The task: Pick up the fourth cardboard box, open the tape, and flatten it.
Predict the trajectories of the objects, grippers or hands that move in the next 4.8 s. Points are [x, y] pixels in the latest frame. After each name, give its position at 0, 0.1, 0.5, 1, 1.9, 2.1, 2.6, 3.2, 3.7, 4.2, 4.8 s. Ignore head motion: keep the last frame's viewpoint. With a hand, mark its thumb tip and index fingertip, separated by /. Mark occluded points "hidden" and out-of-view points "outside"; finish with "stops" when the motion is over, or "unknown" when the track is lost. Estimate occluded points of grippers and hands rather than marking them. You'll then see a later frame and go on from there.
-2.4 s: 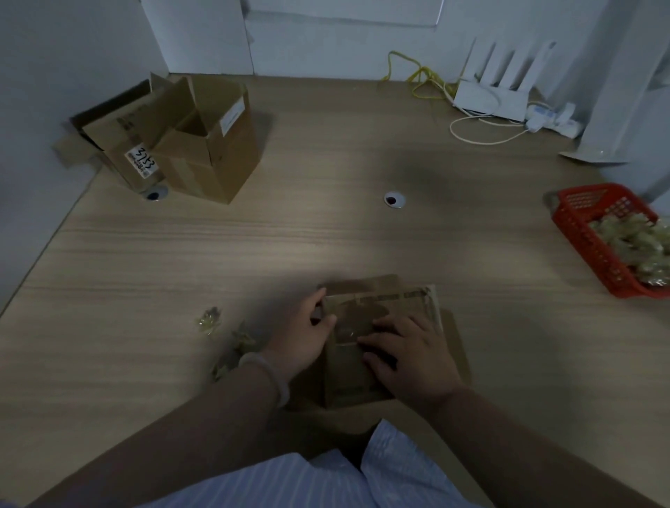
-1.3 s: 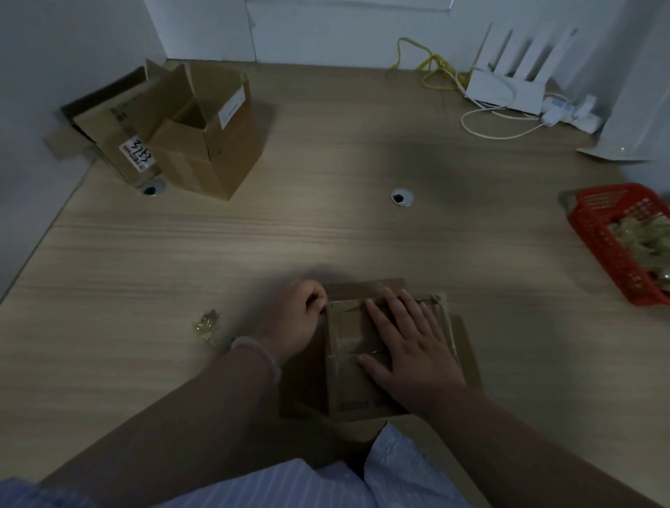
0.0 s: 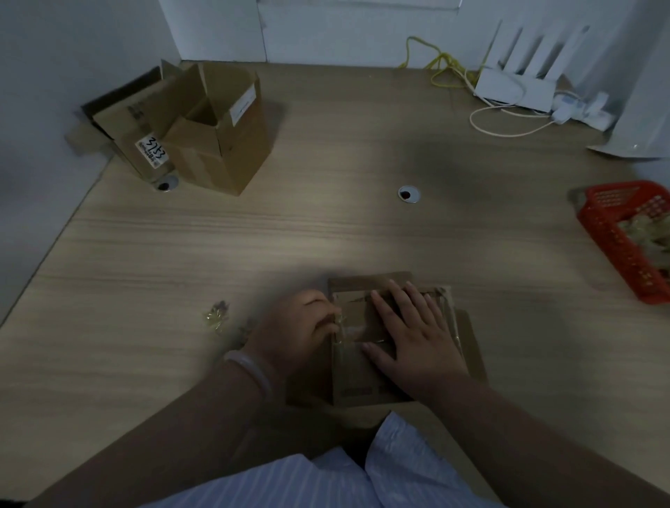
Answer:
brown cardboard box with printed lines: [387, 344] [388, 343] [387, 344] [389, 343] [390, 337] [391, 337] [396, 335] [393, 318] [394, 318] [389, 329] [399, 327]
strip of clear packing tape: [358, 341] [356, 341] [350, 338] [351, 336] [353, 327] [353, 325] [354, 325] [348, 304] [348, 303] [392, 321] [420, 328]
left hand: [336, 319]/[337, 309] [337, 309]/[336, 309] [329, 323]/[329, 326] [340, 323]/[340, 319] [339, 319]/[336, 315] [338, 317]/[335, 313] [337, 318]/[332, 323] [331, 357]/[330, 353] [331, 352]/[326, 356] [380, 337]/[385, 290] [417, 340]/[412, 278]
right hand: [365, 340]/[375, 288] [365, 341]/[375, 289] [366, 340]/[374, 288] [366, 339]/[374, 286] [366, 329]/[378, 280] [366, 329]/[380, 279] [352, 374]/[368, 308] [359, 333]/[373, 284] [358, 334]/[372, 284] [420, 329]/[406, 291] [452, 287]/[456, 291]

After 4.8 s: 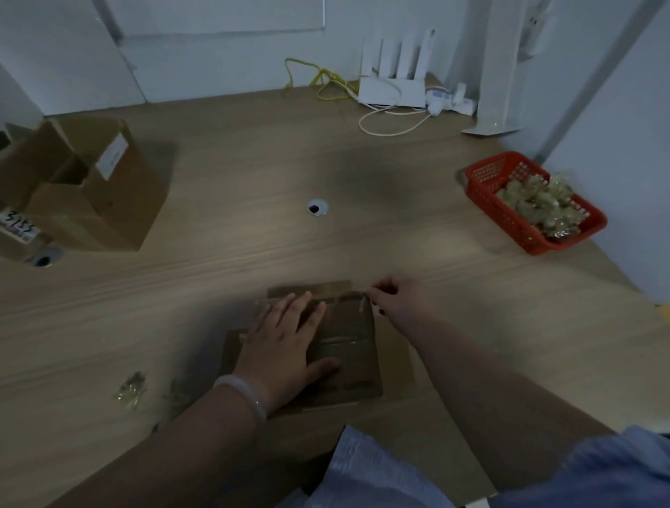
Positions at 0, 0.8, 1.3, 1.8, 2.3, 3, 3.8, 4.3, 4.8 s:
strip of clear packing tape: [345, 338] [349, 337] [348, 337] [351, 339] [356, 328] [356, 330] stops
left hand: [338, 354]/[322, 294] [338, 351]/[322, 294] [338, 353]/[322, 294] [340, 350]/[324, 293] [340, 340]/[322, 287] stops
right hand: [365, 290]/[370, 292] [371, 321]/[369, 298] [374, 316]/[372, 318] [370, 327]/[386, 317] [382, 377]/[385, 385] [388, 372]/[392, 376] [388, 367]/[386, 368] [383, 372]/[384, 379] [385, 362]/[382, 369]

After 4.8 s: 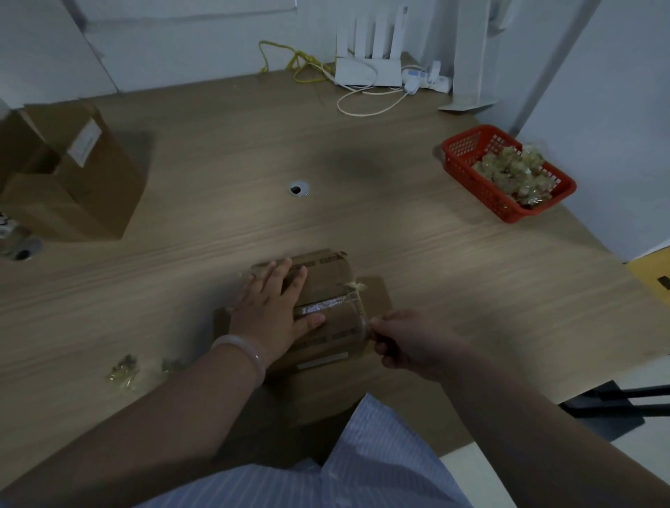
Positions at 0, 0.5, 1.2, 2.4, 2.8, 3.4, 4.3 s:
strip of clear packing tape: [339, 300] [340, 299] [340, 300] [337, 301] [338, 298] [349, 288] [329, 276]
right hand: [368, 324]/[366, 331] [364, 327]/[380, 337] [364, 319]/[370, 321] [353, 288]/[353, 284] [355, 290]/[358, 287] [362, 281]/[372, 255] [345, 269]/[346, 270]

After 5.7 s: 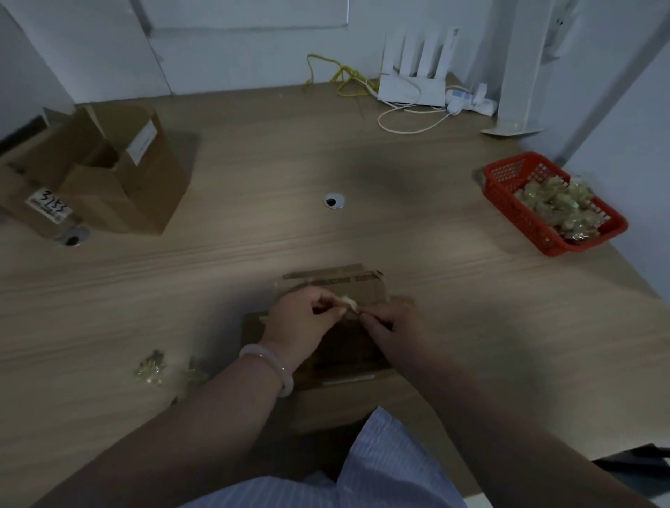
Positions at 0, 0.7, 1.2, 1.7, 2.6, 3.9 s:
strip of clear packing tape: [349, 306] [331, 332] [313, 322] [300, 326] [261, 324] [265, 326]
left hand: [344, 310]/[342, 306] [323, 327]/[320, 328] [302, 319]/[300, 320] [299, 326]/[303, 316] [252, 333]/[246, 334] [264, 330]/[268, 319]
right hand: [359, 318]/[350, 312] [348, 338]/[345, 304] [343, 339]/[344, 297] [342, 339]/[343, 297] [327, 340]/[334, 301] [328, 341]/[332, 299]

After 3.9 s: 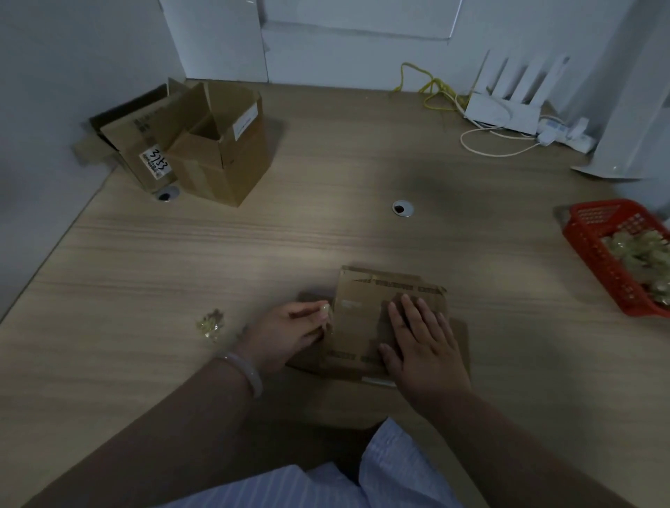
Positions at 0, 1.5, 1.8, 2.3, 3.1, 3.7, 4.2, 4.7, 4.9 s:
strip of clear packing tape: [326, 312] [316, 335] [315, 334] [327, 337] [332, 353] [335, 358] [328, 363] [275, 347] [247, 340]
left hand: [325, 315]/[330, 307] [315, 329]/[319, 333] [313, 340]/[312, 334] [329, 336]/[331, 327] [326, 356]/[329, 348] [333, 364]/[341, 346] [330, 362]/[319, 365] [264, 345]/[271, 339] [246, 340]/[242, 339]

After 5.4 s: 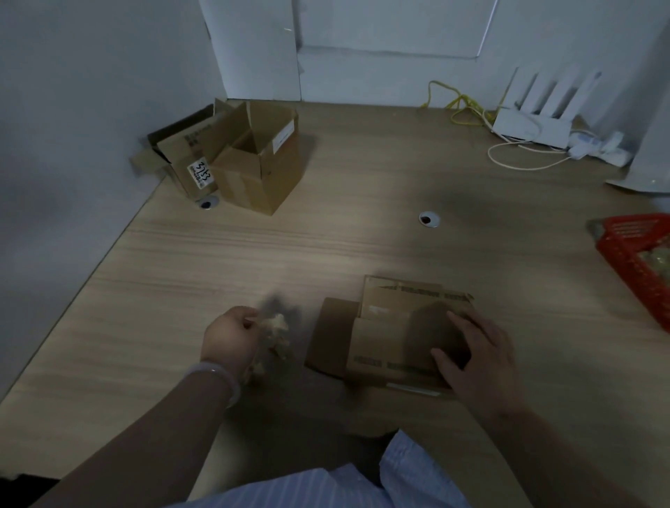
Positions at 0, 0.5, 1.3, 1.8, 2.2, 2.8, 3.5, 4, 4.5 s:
brown cardboard box with printed lines: [406, 335] [412, 337] [423, 326] [431, 307] [462, 280] [476, 316] [450, 366] [457, 379] [457, 398]
strip of clear packing tape: [273, 325] [300, 335] stops
left hand: [256, 322]/[257, 315] [355, 332]/[358, 311] [413, 357]/[386, 274] [417, 327]/[387, 261] [386, 328]/[401, 286] [429, 343]/[431, 304] [453, 402]/[437, 351] [462, 410]/[447, 351] [469, 421]/[444, 359]
right hand: [436, 353]/[451, 315] [467, 354]/[468, 331] [434, 345]/[463, 292] [451, 326]/[469, 279] [521, 341]/[512, 316] [530, 349]/[526, 357] [491, 408]/[504, 353] [476, 403]/[487, 356] [476, 393]/[487, 347]

